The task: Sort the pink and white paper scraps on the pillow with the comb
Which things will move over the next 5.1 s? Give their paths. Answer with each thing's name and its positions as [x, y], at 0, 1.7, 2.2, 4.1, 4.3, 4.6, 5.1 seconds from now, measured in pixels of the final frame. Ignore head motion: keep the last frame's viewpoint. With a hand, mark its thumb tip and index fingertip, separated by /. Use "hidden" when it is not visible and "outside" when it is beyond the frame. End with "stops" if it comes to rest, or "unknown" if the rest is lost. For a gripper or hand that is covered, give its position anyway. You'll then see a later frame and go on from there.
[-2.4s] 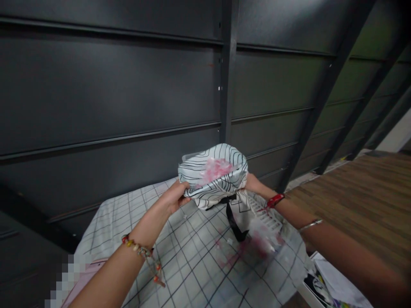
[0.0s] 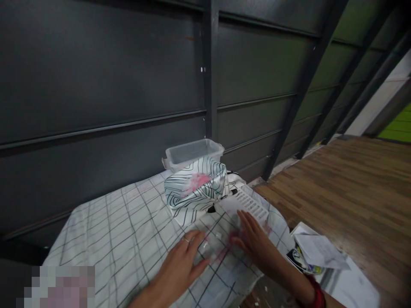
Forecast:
white wide plastic comb: [245, 208] hidden [253, 230] [260, 212] stops
bunch of pink and white paper scraps: [236, 234] [230, 242] [230, 241] [234, 242] [223, 222] [199, 180] [197, 182]
left hand: [206, 263]/[208, 235] [218, 263]/[213, 227] [221, 256]/[216, 225] [232, 244]/[228, 248] [229, 232]/[226, 240] [199, 169]/[197, 178] [192, 166]/[198, 154]

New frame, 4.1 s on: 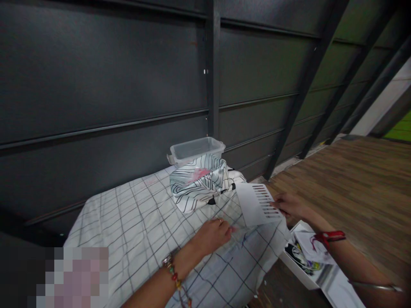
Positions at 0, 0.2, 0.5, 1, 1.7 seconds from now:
bunch of pink and white paper scraps: [233, 229] [223, 211] [201, 172] [199, 175] [199, 175]
left hand: [231, 230]/[227, 235] [228, 219]/[225, 226] [201, 162]/[199, 170] [195, 160]/[200, 150] [168, 175]/[171, 172]
right hand: [266, 200]/[274, 208] [267, 204]/[279, 210] [268, 201]/[274, 203] [214, 159]/[214, 155] [217, 159]/[217, 157]

